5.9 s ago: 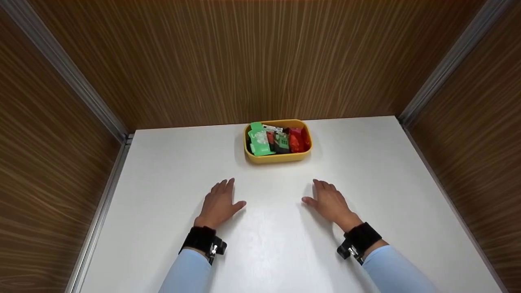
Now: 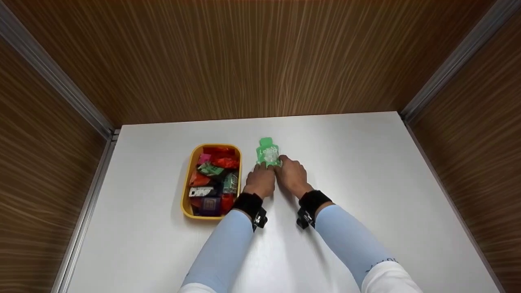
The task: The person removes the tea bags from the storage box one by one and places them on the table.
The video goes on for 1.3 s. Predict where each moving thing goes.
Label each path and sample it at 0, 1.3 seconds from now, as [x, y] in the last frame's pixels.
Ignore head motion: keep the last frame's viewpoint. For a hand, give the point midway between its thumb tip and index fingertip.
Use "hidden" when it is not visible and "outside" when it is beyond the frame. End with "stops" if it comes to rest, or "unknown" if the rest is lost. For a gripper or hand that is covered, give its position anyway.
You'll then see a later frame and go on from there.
left hand: [277, 173] [201, 169]
right hand: [281, 160] [256, 176]

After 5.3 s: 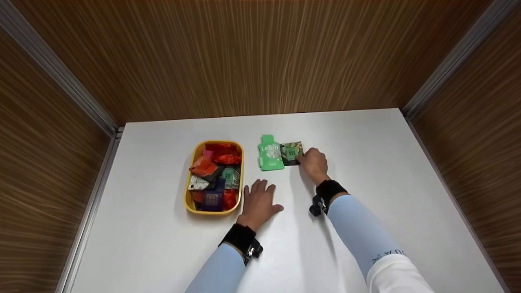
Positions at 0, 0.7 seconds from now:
left hand: [282, 195] [276, 186]

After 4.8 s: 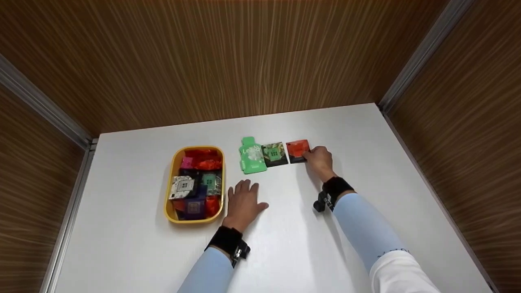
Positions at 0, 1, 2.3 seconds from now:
left hand: [267, 193] [267, 192] [199, 185]
right hand: [310, 154] [313, 154] [225, 180]

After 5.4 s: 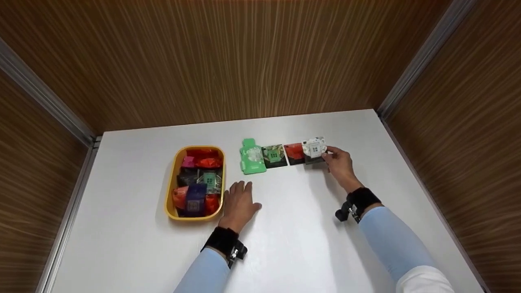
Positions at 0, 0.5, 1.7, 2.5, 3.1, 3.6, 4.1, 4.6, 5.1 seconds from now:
dark purple tea packet: [195, 199] [195, 199] [195, 199] [195, 199] [199, 195] [198, 190] [195, 184] [214, 174] [244, 172]
left hand: [259, 192] [259, 194] [259, 194] [248, 185] [205, 194] [205, 189] [202, 181] [218, 164] [245, 171]
right hand: [328, 149] [332, 146] [331, 151] [290, 161] [252, 181] [256, 183] [259, 182] [241, 179] [255, 178]

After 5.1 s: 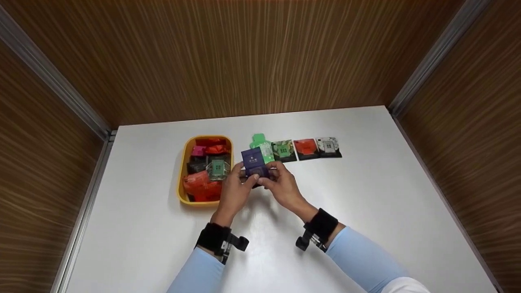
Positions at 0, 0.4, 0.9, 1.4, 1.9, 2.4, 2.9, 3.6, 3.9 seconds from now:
dark purple tea packet: [255, 165] [266, 166] [325, 146] [349, 144] stops
left hand: [256, 164] [267, 165] [270, 188] [270, 196] [270, 195] [269, 196] [267, 191] [216, 163] [214, 161]
right hand: [265, 172] [278, 172] [335, 150] [360, 143] [359, 145] [362, 146] [355, 147] [285, 154] [258, 161]

